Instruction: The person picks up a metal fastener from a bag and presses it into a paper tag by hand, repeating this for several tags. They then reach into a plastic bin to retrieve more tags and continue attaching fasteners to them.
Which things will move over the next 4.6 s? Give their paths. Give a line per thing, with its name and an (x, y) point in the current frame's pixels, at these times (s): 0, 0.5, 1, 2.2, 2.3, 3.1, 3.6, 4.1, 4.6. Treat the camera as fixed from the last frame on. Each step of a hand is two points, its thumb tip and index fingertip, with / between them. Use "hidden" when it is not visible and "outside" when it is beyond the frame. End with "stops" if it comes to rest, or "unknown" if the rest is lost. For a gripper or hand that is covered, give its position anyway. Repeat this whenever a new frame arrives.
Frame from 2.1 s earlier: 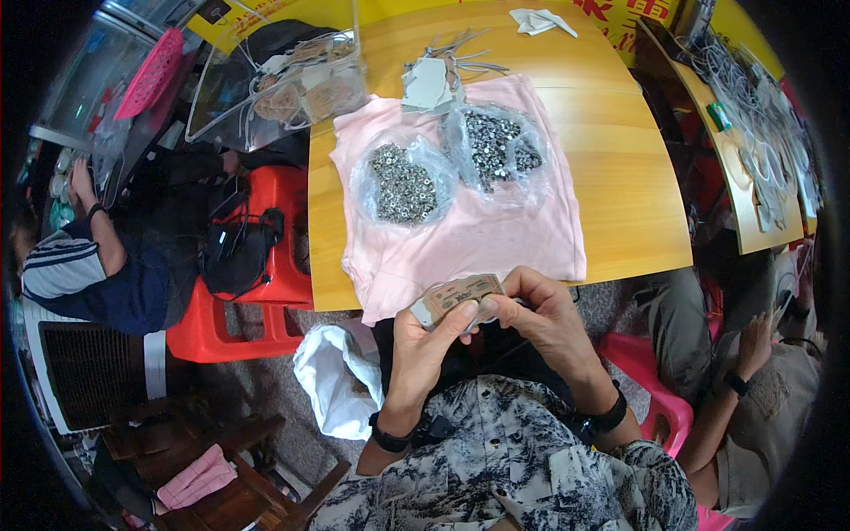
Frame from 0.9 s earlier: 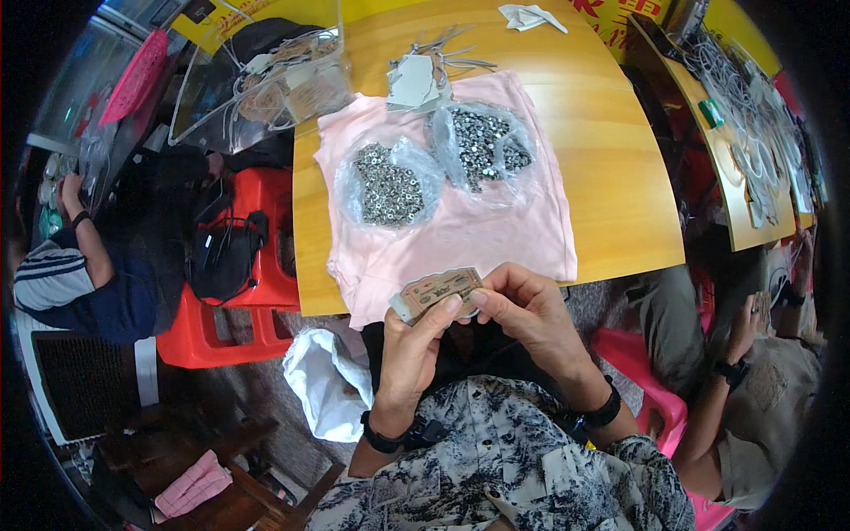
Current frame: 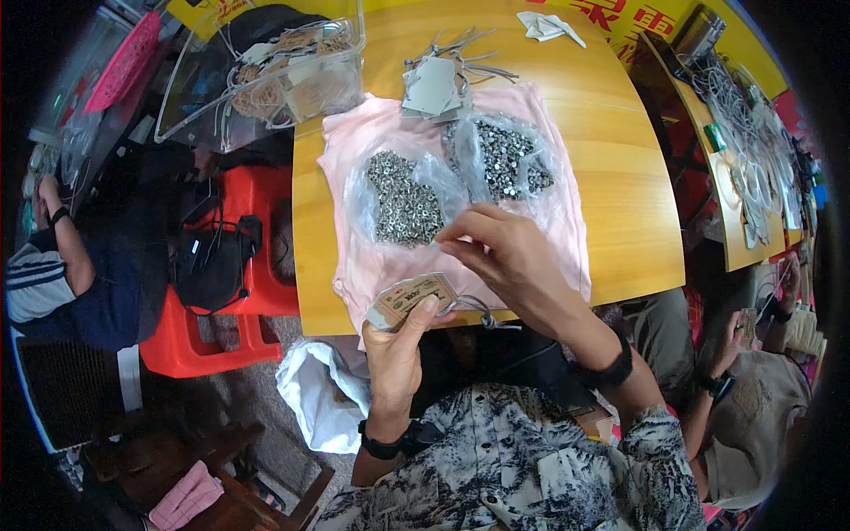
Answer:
brown printed paper tag with grey backing and cord: (412, 300) (405, 289) (413, 289) (401, 285) (401, 284) (402, 285) (407, 288) (423, 289) (426, 289)
left hand: (428, 300)/(427, 283) (419, 290)/(414, 272) (428, 291)/(426, 274) (415, 282)/(411, 263) (415, 281)/(410, 263) (418, 281)/(410, 264) (422, 287)/(414, 268) (419, 288)/(422, 271) (419, 287)/(422, 271)
right hand: (449, 247)/(451, 244) (441, 223)/(446, 220) (443, 211)/(447, 206) (441, 259)/(437, 264) (442, 259)/(437, 264) (440, 274)/(434, 269) (442, 266)/(440, 266) (460, 262)/(459, 273) (437, 230)/(440, 225)

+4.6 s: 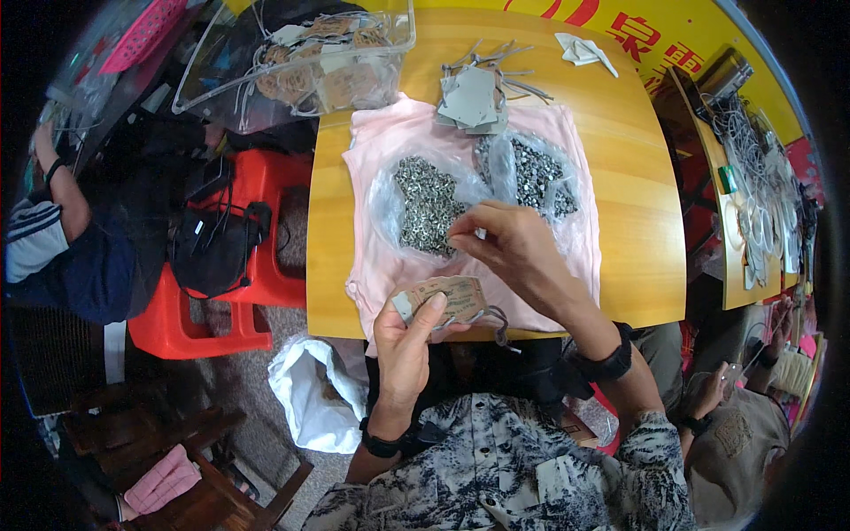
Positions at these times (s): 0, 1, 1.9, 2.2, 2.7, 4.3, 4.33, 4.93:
brown printed paper tag with grey backing and cord: (441, 300) (442, 298) (446, 299) (446, 301) (459, 312) stops
left hand: (435, 297)/(438, 281) (439, 295)/(440, 278) (441, 295)/(442, 276) (441, 297)/(446, 282) (456, 307)/(457, 295) stops
right hand: (460, 242)/(462, 237) (454, 222)/(455, 215) (447, 222)/(453, 219) (462, 231)/(466, 228) (470, 281)/(465, 290) (484, 303)/(479, 298) stops

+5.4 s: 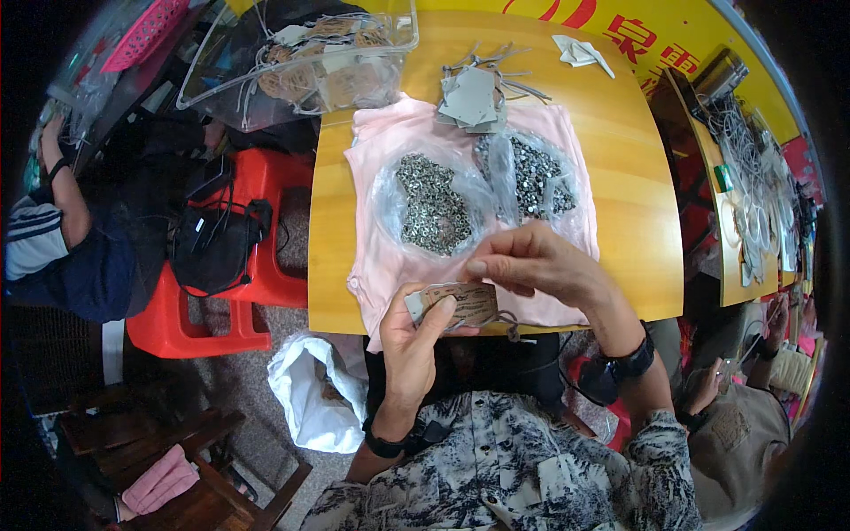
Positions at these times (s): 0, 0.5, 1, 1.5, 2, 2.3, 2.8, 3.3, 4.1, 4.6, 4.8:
brown printed paper tag with grey backing and cord: (452, 305) (451, 307) (456, 311) (467, 322) (472, 327) (473, 329) (472, 333) (473, 335) (476, 330) (490, 333) (490, 335)
small silver rivet: hidden hidden (435, 211) (467, 240) (496, 268) (493, 271) (492, 270) (497, 272) hidden hidden hidden
left hand: (443, 298)/(441, 287) (443, 300)/(444, 290) (450, 307)/(451, 295) (462, 317)/(462, 308) (470, 323)/(471, 313) (470, 325)/(471, 312) (468, 329)/(470, 316) (471, 331)/(472, 318) (463, 320)/(469, 311) (474, 322)/(482, 317) (475, 323)/(481, 320)
right hand: (474, 276)/(472, 281) (445, 211)/(451, 209) (445, 211)/(449, 206) (507, 274)/(507, 267) (512, 272)/(511, 264) (510, 276)/(510, 265) (512, 279)/(510, 269) (511, 280)/(508, 267) (497, 278)/(503, 271) (487, 304)/(485, 304) (486, 309)/(486, 311)

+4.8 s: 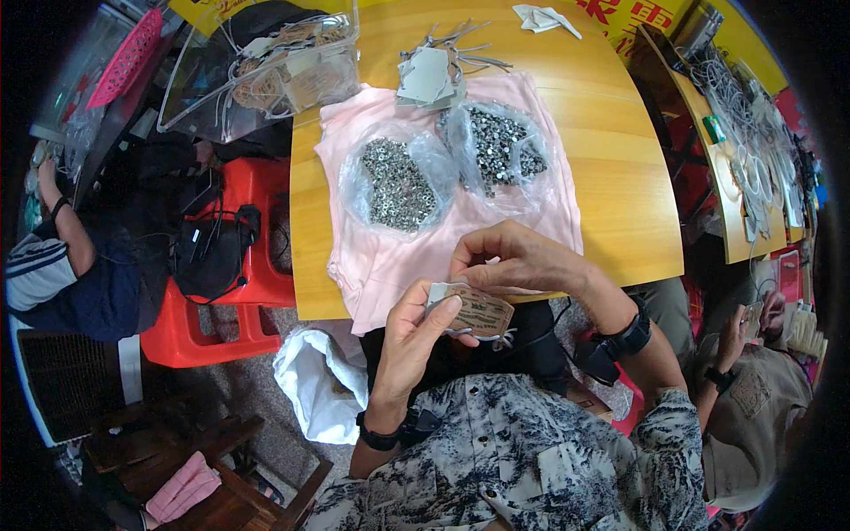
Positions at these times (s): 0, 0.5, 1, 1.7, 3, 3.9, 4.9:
brown printed paper tag with grey backing and cord: (471, 309) (472, 312) (471, 312) (459, 284) (470, 259) stops
left hand: (452, 298)/(461, 295) (455, 299)/(463, 298) (451, 295)/(459, 298) (434, 277)/(446, 267) (474, 297)/(489, 264) (475, 304)/(500, 272) (475, 298)/(496, 265)
right hand: (462, 282)/(464, 285) (465, 283)/(463, 291) (464, 287)/(462, 288) (505, 276)/(494, 283) (510, 283)/(520, 272) (500, 204)/(501, 195) (519, 199)/(517, 193)

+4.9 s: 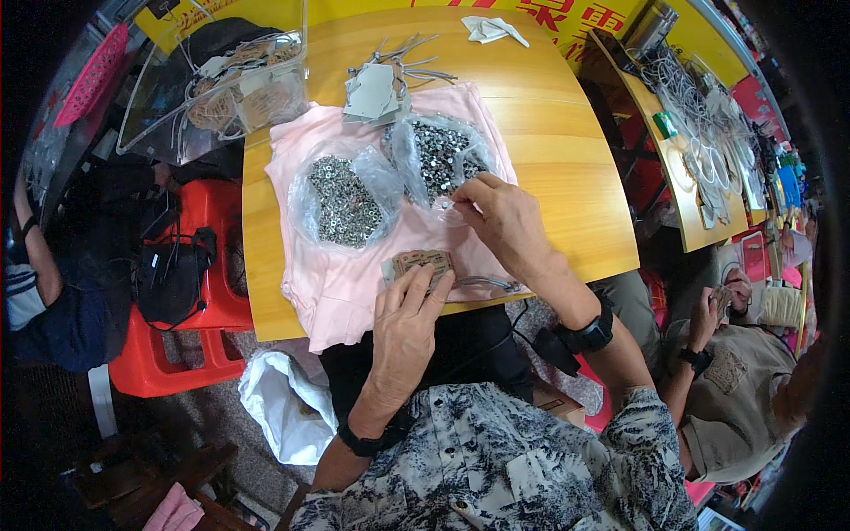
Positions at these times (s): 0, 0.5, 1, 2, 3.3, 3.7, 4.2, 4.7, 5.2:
round metal fastener cap: (452, 200) (441, 205) (453, 265) (456, 265) hidden hidden hidden hidden hidden
round metal fastener cap: hidden hidden hidden hidden hidden (433, 209) (434, 204) (452, 254) (457, 247)
right hand: (466, 208)/(464, 203) (452, 207)/(454, 201) (466, 266)/(467, 258) (467, 266)/(468, 258) (453, 215)/(452, 204) (438, 213)/(439, 204) (443, 208)/(447, 201) (464, 248)/(467, 242) (475, 252)/(473, 245)

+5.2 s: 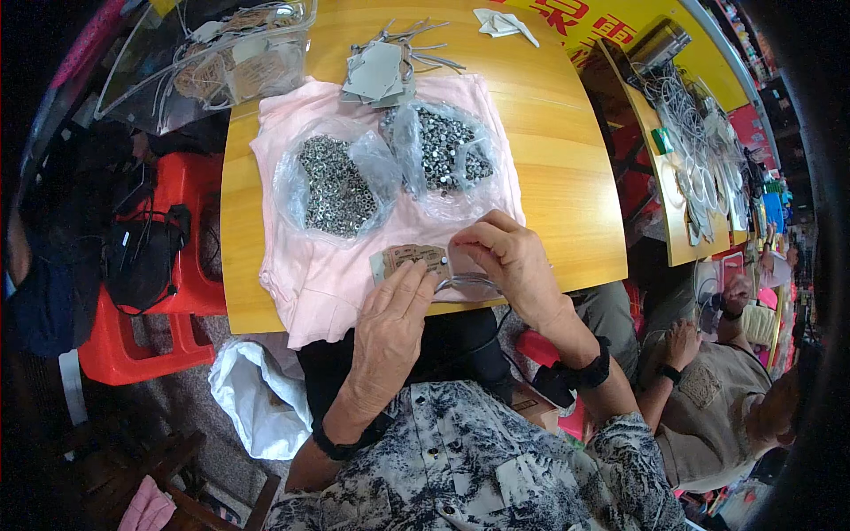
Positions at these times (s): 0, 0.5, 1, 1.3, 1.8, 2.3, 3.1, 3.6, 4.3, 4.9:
round metal fastener cap: (450, 243) (436, 247) (420, 250) (420, 249) hidden hidden hidden hidden hidden hidden
right hand: (469, 250)/(466, 242) (449, 251)/(449, 244) (432, 250)/(432, 243) (432, 250)/(434, 241) (427, 250)/(440, 249) (469, 205)/(472, 199) (452, 197)/(453, 189) stops

